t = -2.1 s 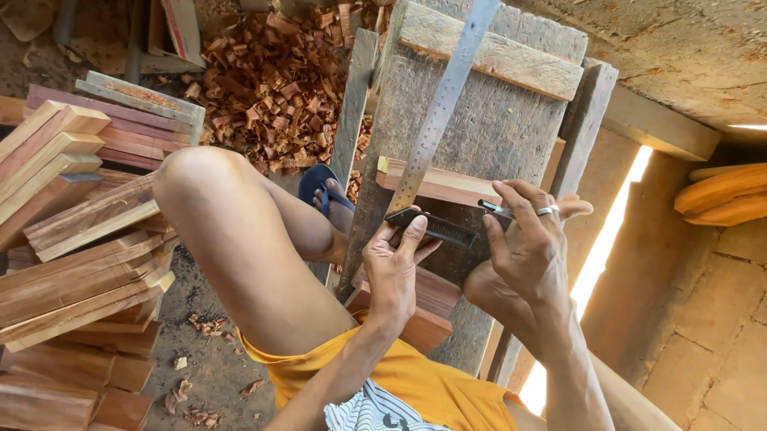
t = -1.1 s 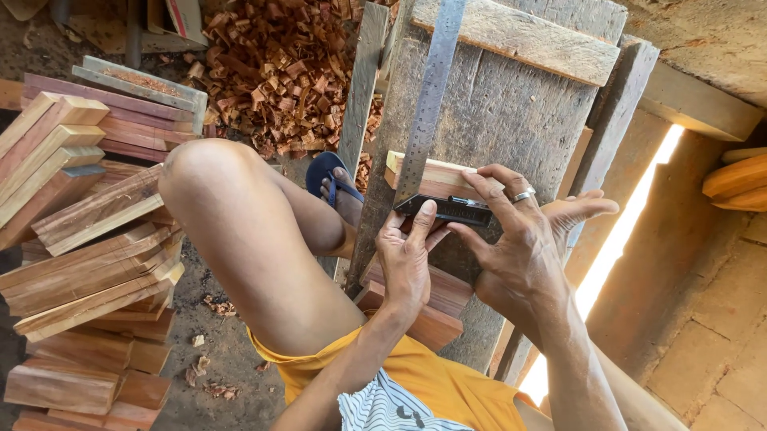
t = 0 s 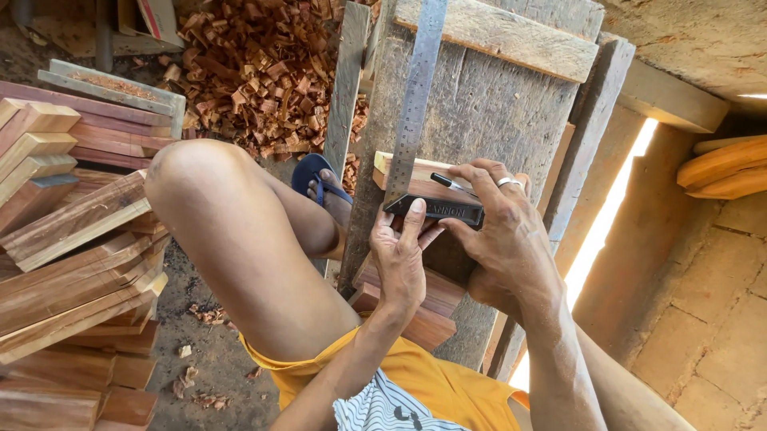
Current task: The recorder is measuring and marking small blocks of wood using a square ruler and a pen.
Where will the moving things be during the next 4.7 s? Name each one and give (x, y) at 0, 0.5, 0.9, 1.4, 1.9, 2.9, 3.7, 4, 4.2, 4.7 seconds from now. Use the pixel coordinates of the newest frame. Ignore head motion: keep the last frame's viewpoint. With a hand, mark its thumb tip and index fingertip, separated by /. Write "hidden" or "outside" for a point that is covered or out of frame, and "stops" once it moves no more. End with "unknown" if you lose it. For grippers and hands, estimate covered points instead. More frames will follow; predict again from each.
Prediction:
steel try square with black handle: (415, 108) (416, 106) (412, 107) (412, 109) (415, 104) (420, 75) (411, 115) (417, 107) (417, 105) (405, 108)
ballpoint pen with black cap: (457, 186) (465, 176) (464, 177) (481, 171) (420, 138) (398, 106) (447, 98) (454, 156) (448, 177) (442, 184)
small reddish wood block with pale edge: (439, 178) (440, 173) (438, 170) (438, 171) (438, 171) (438, 171) (438, 171) (438, 171) (446, 167) (456, 174)
right hand: (444, 225)/(454, 168) (451, 224)/(454, 166) (450, 221)/(454, 164) (458, 193)/(463, 167) (394, 157)/(397, 158) (379, 127)/(389, 122) (409, 119)/(421, 119) (455, 179)/(457, 160) (450, 181)/(455, 176) (457, 184)/(462, 185)

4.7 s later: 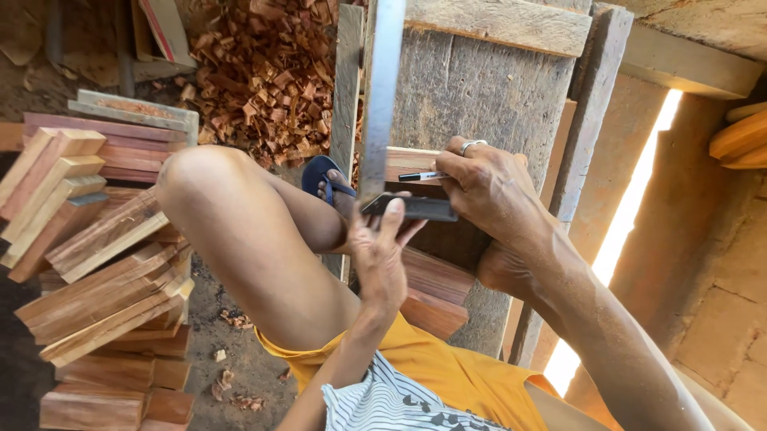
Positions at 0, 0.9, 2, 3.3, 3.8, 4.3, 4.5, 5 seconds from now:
steel try square with black handle: (380, 105) (328, 56) (239, 133) stops
ballpoint pen with black cap: (427, 176) (437, 173) (445, 170) (446, 169) (445, 169) (446, 167) (445, 168) (519, 174)
small reddish wood block with pale edge: (431, 164) (448, 170) (451, 161) (451, 159) (449, 159) (450, 158) (449, 159) (455, 158)
left hand: (394, 205)/(388, 189) (327, 80)/(331, 51) (391, 133)/(390, 105) (389, 162)/(360, 140) (389, 164)/(357, 145) stops
right hand: (442, 174)/(447, 174) (453, 174)/(458, 177) (465, 175)/(461, 172) (458, 177)/(468, 172) (458, 176)/(468, 174) (458, 177)/(468, 173) (459, 178)/(467, 173) (501, 146)/(469, 152)

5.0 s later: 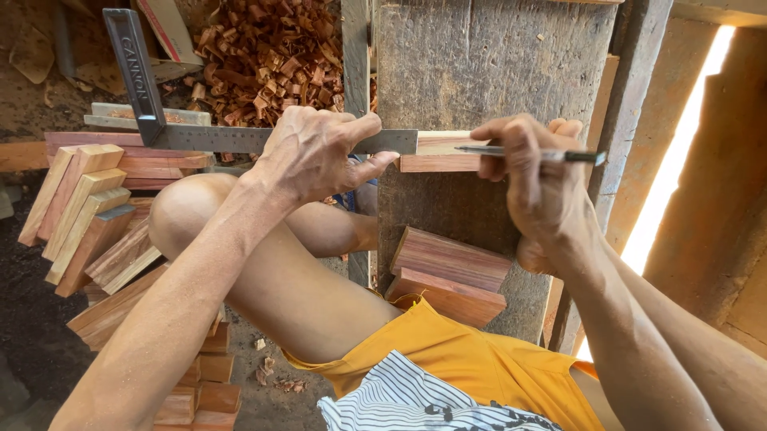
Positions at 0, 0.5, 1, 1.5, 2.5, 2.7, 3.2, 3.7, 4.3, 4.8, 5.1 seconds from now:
steel try square with black handle: (237, 140) (239, 141) (239, 143) (239, 142) (215, 201) outside (355, 369) (361, 300) (431, 112) (421, 116) (418, 116)
ballpoint pen with black cap: (536, 153) (475, 189) (469, 188) (502, 179) (492, 165) (487, 170) (480, 169) (484, 178) (490, 188) stops
small reddish wood block with pale edge: (458, 153) (458, 153) (458, 153) (458, 153) (465, 160) (468, 174) (472, 190) (470, 198) (469, 203) (452, 206) (444, 203)
left hand: (393, 156)/(357, 139) (392, 157)/(358, 138) (391, 158)/(357, 139) (393, 158)/(356, 140) (311, 104)/(303, 117) (38, 215)/(179, 232) (328, 352)/(381, 337) outside/(368, 400) (430, 233)/(423, 218) (440, 213)/(441, 203) (440, 210)/(439, 197)
right hand: (512, 125)/(479, 134) (443, 175)/(447, 159) (437, 175)/(441, 160) (468, 169)/(468, 147) (472, 173)/(473, 138) (474, 178)/(473, 147) (465, 187)/(475, 154) (465, 191)/(469, 156) (468, 196)/(469, 165) (461, 201)/(461, 171) (461, 203)/(461, 173)

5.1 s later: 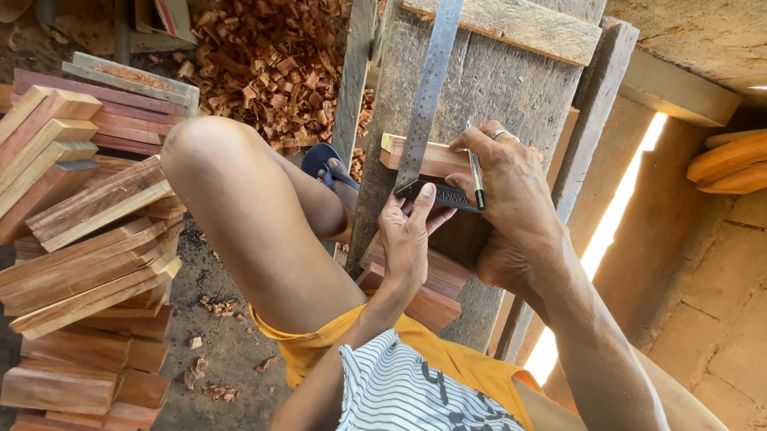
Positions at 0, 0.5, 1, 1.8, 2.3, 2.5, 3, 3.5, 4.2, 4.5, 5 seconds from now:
steel try square with black handle: (425, 98) (424, 100) (429, 101) (429, 106) (429, 107) stops
ballpoint pen with black cap: (475, 166) (476, 168) (481, 170) (482, 173) (483, 173) (482, 173) (483, 174) (482, 173) (486, 174) (487, 173) (500, 166)
right hand: (451, 179)/(456, 151) (455, 173)/(455, 151) (460, 170)/(458, 150) (464, 166)/(458, 151) (464, 165)/(458, 150) (463, 164)/(458, 150) (464, 165)/(458, 150) (464, 166)/(458, 149) (469, 164)/(462, 148) (467, 163)/(461, 148) (477, 155)/(468, 145)

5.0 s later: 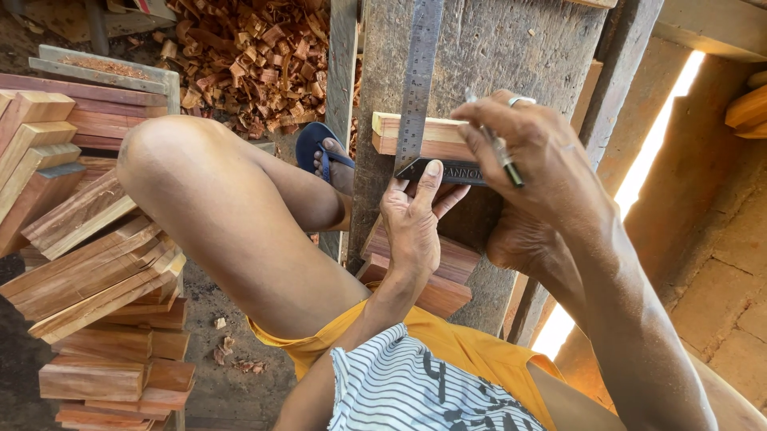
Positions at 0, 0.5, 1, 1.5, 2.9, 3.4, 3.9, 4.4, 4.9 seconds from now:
steel try square with black handle: (416, 85) (418, 70) (422, 59) (419, 94) (276, 119) (216, 120) outside (417, 93) (416, 103)
ballpoint pen with black cap: (496, 144) (447, 89) (401, 101) (401, 75) (446, 157) (449, 149) (457, 146) (461, 174) (455, 176)
small reddish wood block with pale edge: (446, 138) (446, 138) (446, 138) (446, 138) (451, 149) (450, 146) (460, 133) (471, 134) (467, 140)
left hand: (434, 166)/(434, 155) (434, 168)/(432, 154) (435, 166)/(436, 153) (436, 168)/(436, 159) (324, 266)/(314, 219) (198, 254)/(264, 203) outside (377, 108)/(393, 68) (393, 120)/(399, 92)
right hand: (469, 132)/(459, 121) (417, 117)/(422, 120) (383, 138)/(391, 125) (393, 97)/(422, 93) (484, 155)/(481, 157) (482, 157)/(477, 154) (484, 146)/(481, 139) (497, 175)/(484, 129) (496, 180)/(479, 128)

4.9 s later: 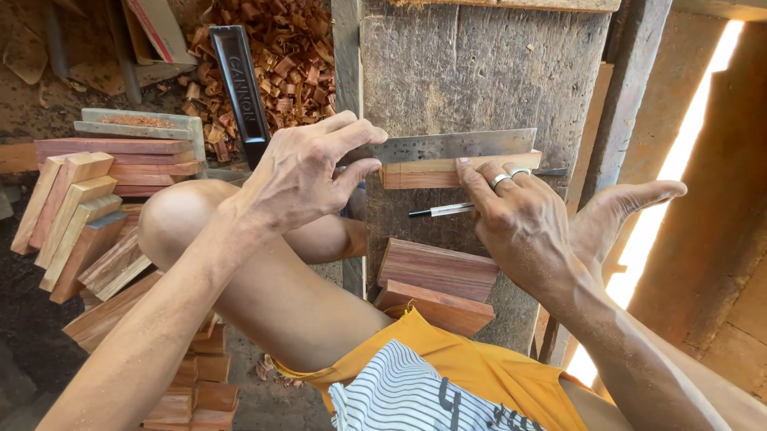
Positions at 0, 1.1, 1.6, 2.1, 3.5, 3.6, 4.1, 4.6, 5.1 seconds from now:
ballpoint pen with black cap: (448, 210) (447, 208) (446, 209) (445, 211) (578, 204) (578, 202) (569, 198) (563, 200) (623, 193)
left hand: (374, 168)/(377, 141) (374, 167)/(357, 146) stops
right hand: (491, 208)/(466, 160) (486, 211)/(462, 167) (484, 211)/(462, 169) (485, 210)/(461, 169) (548, 172)/(550, 167) (547, 176)/(549, 170) (537, 180)/(542, 168) (531, 175)/(537, 168) (601, 157)/(585, 162)

